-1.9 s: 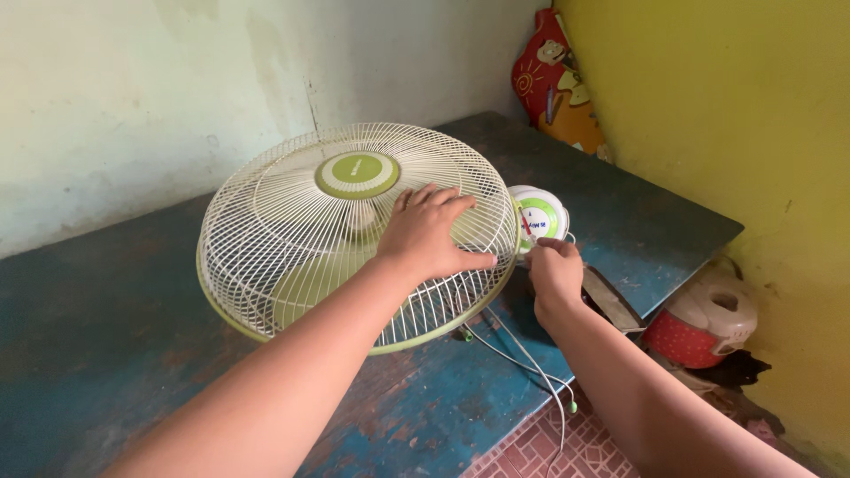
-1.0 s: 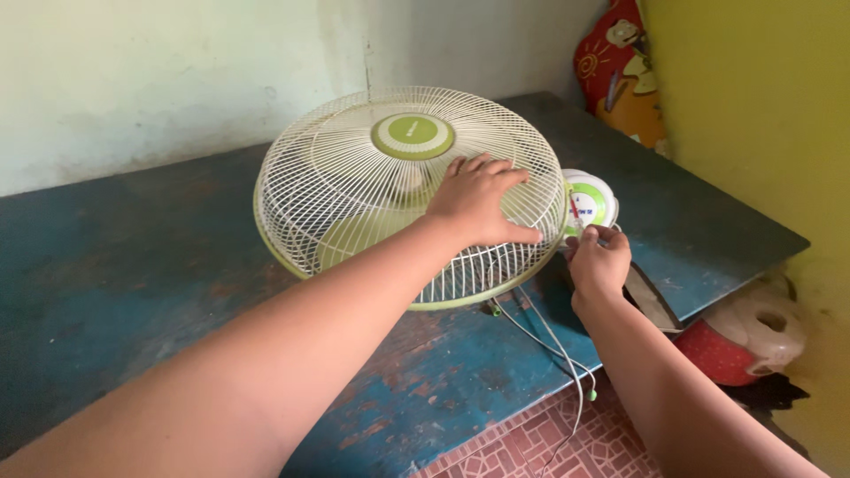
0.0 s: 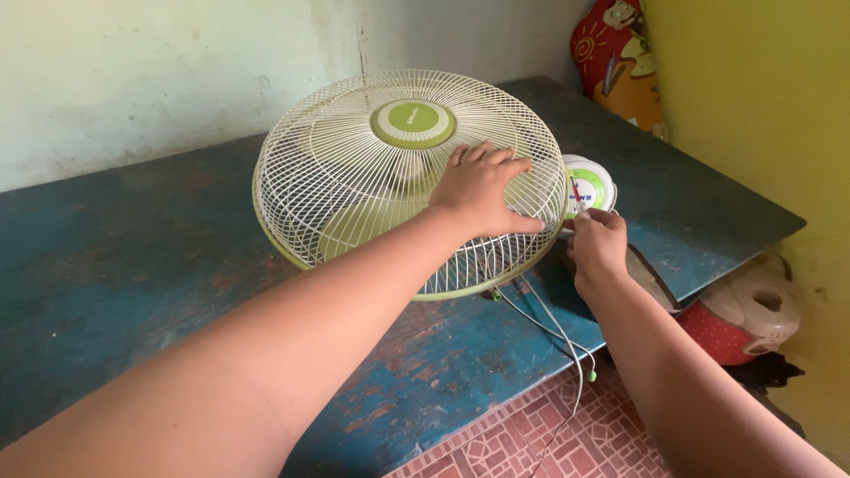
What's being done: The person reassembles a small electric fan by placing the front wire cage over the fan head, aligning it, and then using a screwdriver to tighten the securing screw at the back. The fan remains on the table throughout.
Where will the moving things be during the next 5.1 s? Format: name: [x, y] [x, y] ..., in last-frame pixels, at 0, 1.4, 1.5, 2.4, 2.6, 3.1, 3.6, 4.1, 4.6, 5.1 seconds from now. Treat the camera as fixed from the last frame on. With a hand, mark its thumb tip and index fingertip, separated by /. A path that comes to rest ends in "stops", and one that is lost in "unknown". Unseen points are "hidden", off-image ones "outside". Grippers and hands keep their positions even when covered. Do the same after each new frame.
left hand: [538, 234]/[525, 160] [533, 235]/[520, 161] [532, 235]/[521, 161] [486, 172]/[460, 135] [392, 150]/[348, 128] [314, 153]/[256, 173] [315, 144]/[263, 164] [319, 143]/[272, 160] [261, 188]/[260, 178] [263, 195]/[258, 177]
right hand: [581, 212]/[583, 210] [554, 185]/[545, 207] [548, 186]/[542, 207] [553, 176]/[555, 199] [553, 175]/[558, 199] [552, 177]/[574, 204] [555, 174]/[574, 201] [556, 175]/[571, 200] [570, 208]/[571, 220] [567, 212]/[578, 216]

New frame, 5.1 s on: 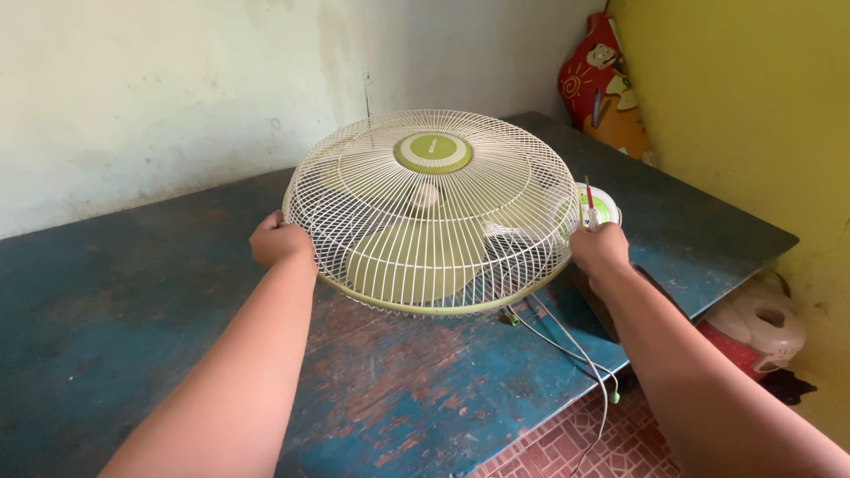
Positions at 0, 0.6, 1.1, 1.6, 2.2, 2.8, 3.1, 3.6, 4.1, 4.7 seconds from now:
red and clear screwdriver: [592, 214] [595, 220] [595, 208] [594, 212] [596, 211] [596, 217] [607, 231] [598, 249] [584, 247] [580, 240]
left hand: [287, 228]/[281, 211] [279, 220]/[281, 217] [276, 203]/[282, 199] [280, 205]/[288, 204] [279, 204]/[286, 206] [287, 207]/[276, 214] [297, 182]/[247, 176] [551, 259]/[541, 213] [528, 305]/[535, 221] [538, 299]/[549, 225]
right hand: [581, 233]/[590, 237] [581, 232]/[579, 241] [582, 223]/[588, 232] [581, 227]/[582, 233] [582, 227]/[584, 232] [587, 231]/[591, 230] [600, 240]/[597, 241] [611, 251]/[601, 255] [583, 260]/[574, 254] [576, 251]/[566, 245]

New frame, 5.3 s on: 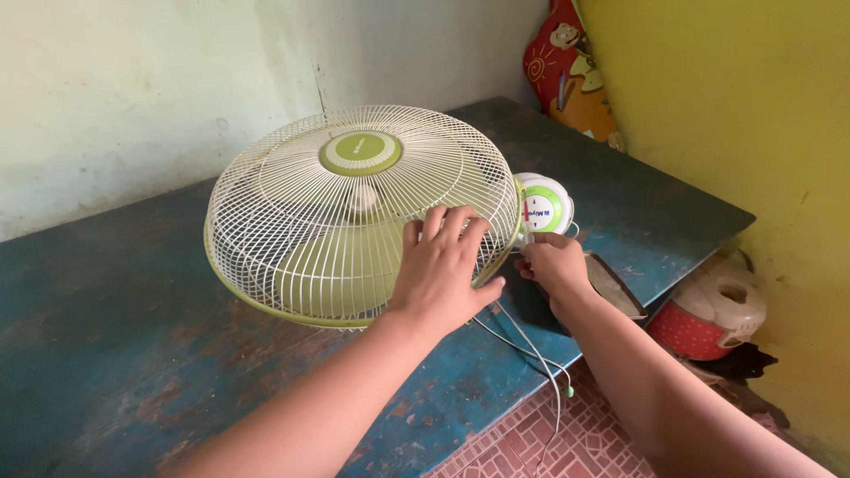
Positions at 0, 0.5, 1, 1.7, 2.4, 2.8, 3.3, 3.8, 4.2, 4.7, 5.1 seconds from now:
left hand: [499, 286]/[478, 231] [504, 265]/[476, 218] [499, 267]/[477, 226] [498, 265]/[477, 223] [498, 266]/[478, 224] [498, 266]/[478, 224] [496, 266]/[477, 224] [483, 293]/[477, 221] [471, 291]/[478, 222] stops
right hand: [525, 249]/[520, 243] [526, 244]/[523, 236] [532, 237]/[538, 224] [533, 224]/[539, 223] [542, 224]/[556, 225] [526, 230]/[540, 222] [534, 223]/[537, 230] [537, 225]/[534, 228] [520, 226]/[530, 223] [525, 219]/[534, 221] [531, 220]/[538, 221]

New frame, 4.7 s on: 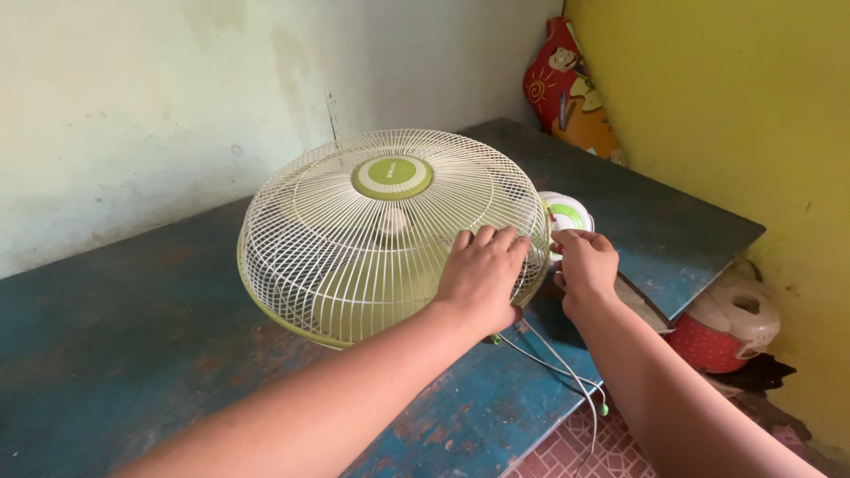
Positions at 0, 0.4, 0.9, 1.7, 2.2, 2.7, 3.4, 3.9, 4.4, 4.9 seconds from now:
white wire fan cage with green rim: [393, 228] [395, 226] [412, 228] [427, 227] [442, 225] [462, 224] [463, 224] [453, 224] [445, 226] [445, 225]
red and clear screwdriver: [555, 234] [558, 231] [570, 228] [568, 234] [573, 234] [569, 238] [571, 239] [566, 238] [569, 237] [556, 236]
left hand: [514, 315]/[521, 242] [511, 312]/[522, 242] [535, 304]/[528, 240] [543, 295]/[530, 242] [548, 290]/[532, 241] [549, 286]/[535, 236] [549, 289]/[540, 238] [540, 292]/[535, 239] [534, 311]/[535, 240] [527, 292]/[552, 234]
right hand: [558, 233]/[565, 234] [564, 234]/[569, 235] [576, 229]/[574, 225] [578, 250]/[571, 244] [581, 248]/[573, 245] [582, 257]/[573, 238] [579, 239]/[575, 241] [579, 242]/[571, 242] [566, 237]/[571, 243] [556, 240]/[553, 241]

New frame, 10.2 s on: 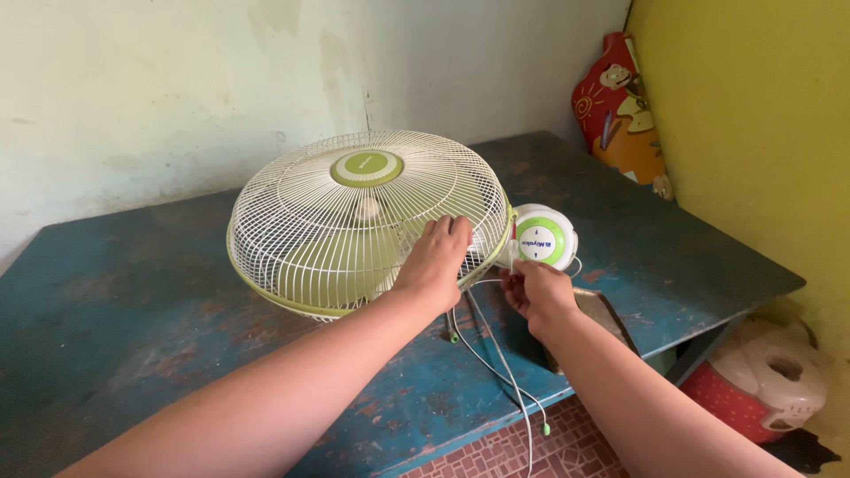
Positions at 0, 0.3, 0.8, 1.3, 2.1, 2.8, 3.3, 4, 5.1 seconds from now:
white wire fan cage with green rim: [369, 215] [370, 215] [370, 216] [365, 214] [352, 215] [359, 216] [353, 216] [348, 216] [360, 207]
red and clear screwdriver: [514, 250] [515, 250] [517, 247] [514, 247] [513, 254] [518, 251] [514, 251] [528, 250] [527, 205]
right hand: [518, 261]/[515, 264] [508, 266]/[512, 263] [510, 260]/[517, 258] [511, 255]/[517, 254] [517, 267]/[514, 260] [523, 258]/[524, 256] [521, 254]/[519, 253] [533, 263]/[529, 258] [522, 217]/[525, 203]

